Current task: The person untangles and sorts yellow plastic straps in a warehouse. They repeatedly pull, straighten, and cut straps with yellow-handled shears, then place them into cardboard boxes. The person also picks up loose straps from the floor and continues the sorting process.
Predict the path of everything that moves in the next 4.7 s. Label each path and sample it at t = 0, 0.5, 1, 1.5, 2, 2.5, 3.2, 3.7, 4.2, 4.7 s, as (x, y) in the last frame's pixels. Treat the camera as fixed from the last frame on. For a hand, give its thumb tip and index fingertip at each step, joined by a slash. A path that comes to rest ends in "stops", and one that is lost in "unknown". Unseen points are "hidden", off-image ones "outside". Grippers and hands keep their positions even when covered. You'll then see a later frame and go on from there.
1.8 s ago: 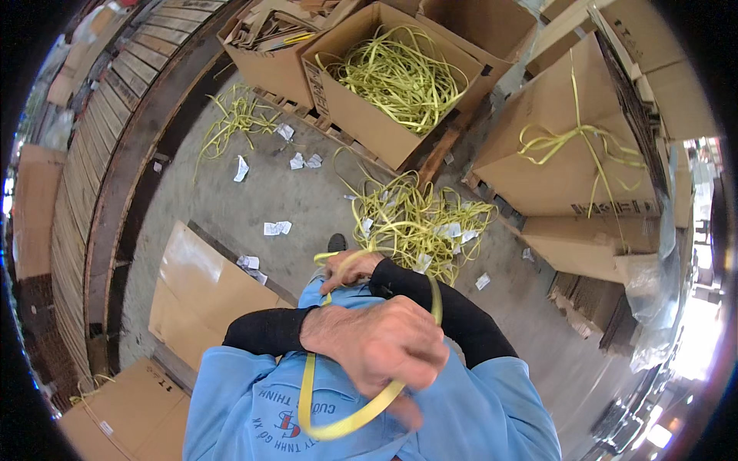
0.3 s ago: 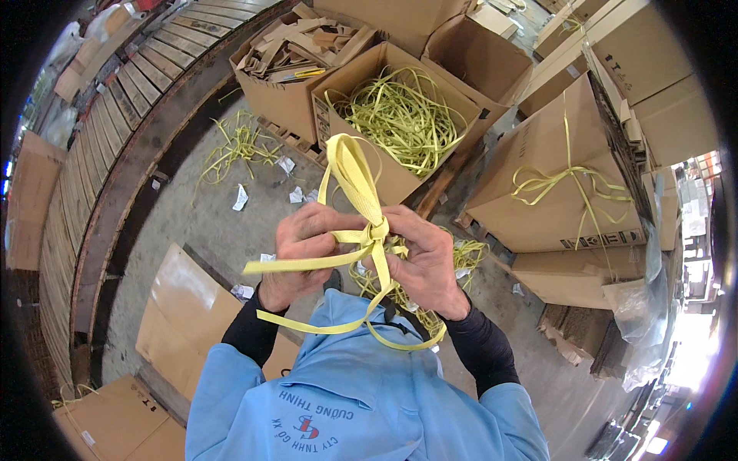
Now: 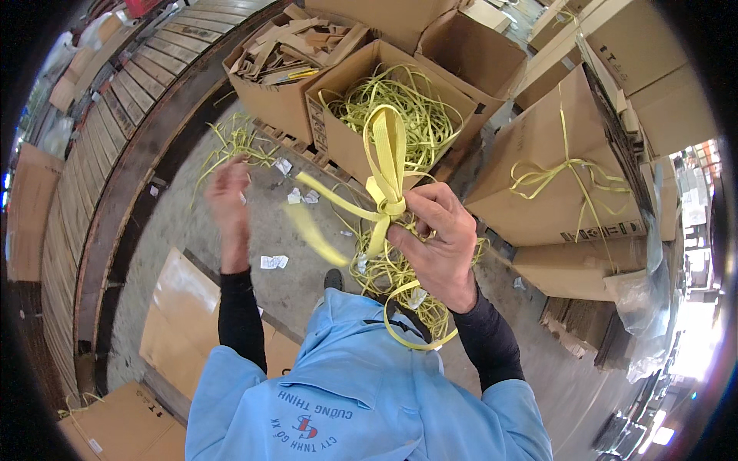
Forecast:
yellow plastic strap: (389, 207) (359, 213) (370, 237) (353, 249) (363, 266) (355, 294) (363, 317) (365, 317) (367, 329) (371, 332)
left hand: (243, 162)/(243, 158) (349, 247)/(314, 248) (349, 258)/(321, 258) (348, 264)/(343, 245) (348, 277)/(349, 263) (349, 303)/(349, 296) (357, 322)/(358, 314) (362, 325)/(356, 320) (358, 334)/(343, 331) (361, 335)/(356, 328)
right hand: (391, 232)/(396, 196) (362, 247)/(356, 203) (376, 239)/(374, 212) (383, 275)/(375, 244) (375, 287)/(368, 269) (373, 310)/(369, 297) (382, 328)/(385, 323) (390, 329)/(392, 320) (381, 339)/(386, 341) (381, 344)/(385, 343)

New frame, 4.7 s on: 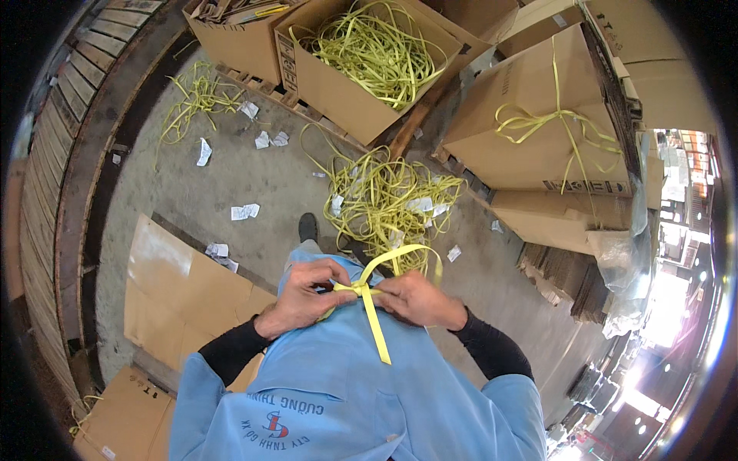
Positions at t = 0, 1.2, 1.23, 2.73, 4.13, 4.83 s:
yellow plastic strap: (362, 289) (387, 192) (390, 192) (531, 208) (417, 154) (426, 220)
left hand: (353, 296)/(347, 288) (323, 245)/(330, 236) (313, 240)/(317, 227) (248, 174)/(236, 121) (177, 115)/(179, 106) (408, 213)/(390, 190)
right hand: (373, 302)/(377, 300) (485, 214)/(471, 194) (455, 214)/(447, 186) (556, 228)/(554, 216) (504, 226)/(507, 222) (421, 225)/(423, 212)

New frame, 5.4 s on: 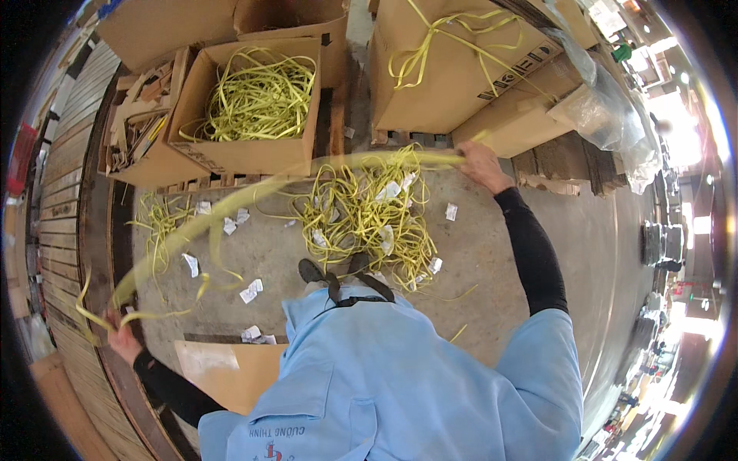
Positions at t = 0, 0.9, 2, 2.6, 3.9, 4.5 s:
yellow plastic strap: (271, 184) (332, 202) (338, 202) (304, 184) (226, 15) hidden
left hand: (110, 313)/(107, 306) (127, 251)/(117, 245) (126, 210)/(124, 204) (246, 184)/(242, 186) (188, 57)/(193, 58) (235, 159)/(229, 149)
right hand: (442, 167)/(448, 159) (419, 224)/(428, 220) (437, 227)/(449, 226) (371, 210)/(374, 199) (280, 36)/(281, 43) (346, 203)/(356, 207)

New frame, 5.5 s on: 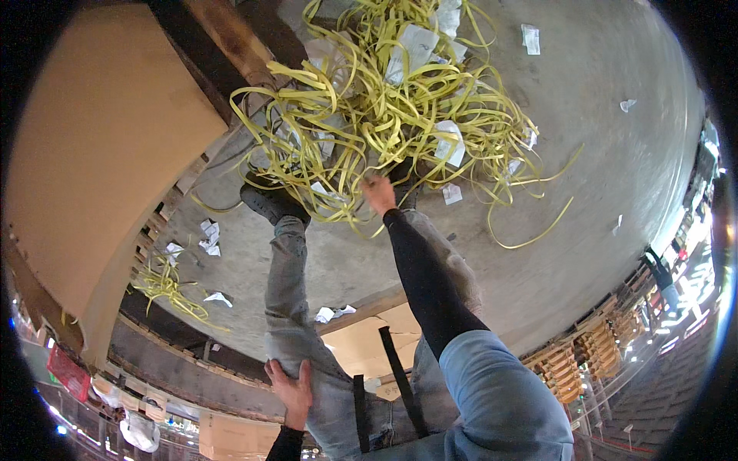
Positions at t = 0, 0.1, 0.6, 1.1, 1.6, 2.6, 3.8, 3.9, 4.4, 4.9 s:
yellow plastic strap: (367, 179) (338, 217) outside outside hidden outside hidden hidden outside outside
left hand: (306, 365)/(276, 359) (309, 359)/(282, 353) (200, 454)/(215, 454) outside (287, 413)/(270, 407) (207, 443)/(214, 446) outside outside outside outside
right hand: (358, 181)/(366, 187) (337, 223)/(345, 221) outside/(440, 453) (673, 273)/(666, 259) unknown

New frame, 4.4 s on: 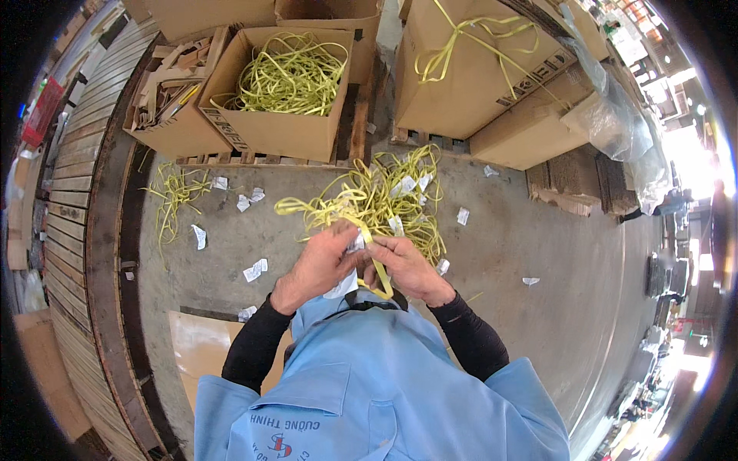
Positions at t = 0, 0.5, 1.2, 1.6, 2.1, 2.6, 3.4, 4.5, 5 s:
yellow plastic strap: (357, 225) (365, 258) (394, 241) (413, 227) (422, 222) (375, 208) (408, 172) (424, 232) (398, 211)
white paper label: (352, 251) (272, 275) hidden hidden hidden hidden hidden hidden hidden
left hand: (364, 255)/(359, 239) (268, 252)/(274, 247) (392, 210)/(401, 216) (423, 298)/(424, 297) (405, 236)/(400, 211) (372, 221)/(370, 207) (335, 158)/(334, 151) (401, 223)/(411, 217) (389, 247)/(396, 238)
right hand: (369, 245)/(360, 263) (449, 293)/(442, 295) (439, 347)/(422, 347) (432, 244)/(410, 244) (436, 248)/(422, 246) (404, 246)/(396, 230) (458, 198)/(444, 179) (466, 262)/(441, 219) (427, 254)/(432, 226)

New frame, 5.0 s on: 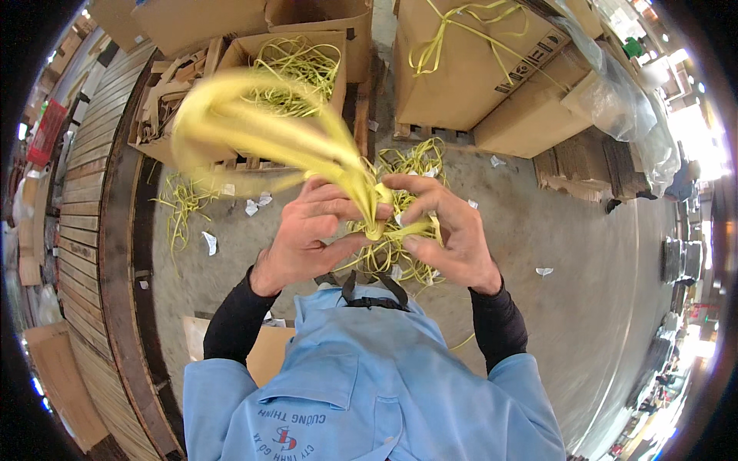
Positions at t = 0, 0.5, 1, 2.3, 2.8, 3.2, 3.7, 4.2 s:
yellow plastic strap: (371, 202) (352, 227) (346, 216) (358, 269) (365, 266) (357, 271) (370, 279) (387, 286)
left hand: (367, 239)/(371, 229) (332, 231)/(326, 225) (347, 230)/(347, 211) (336, 260)/(342, 245) (352, 263)/(364, 251) (347, 275)/(348, 263) (356, 277)/(357, 268) (380, 291)/(385, 280)
right hand: (405, 244)/(406, 214) (366, 243)/(376, 229) (371, 241)/(379, 227) (360, 273)/(365, 265) (382, 272)/(373, 280) (366, 290)/(374, 285) (387, 300)/(382, 309) (385, 309)/(389, 308)

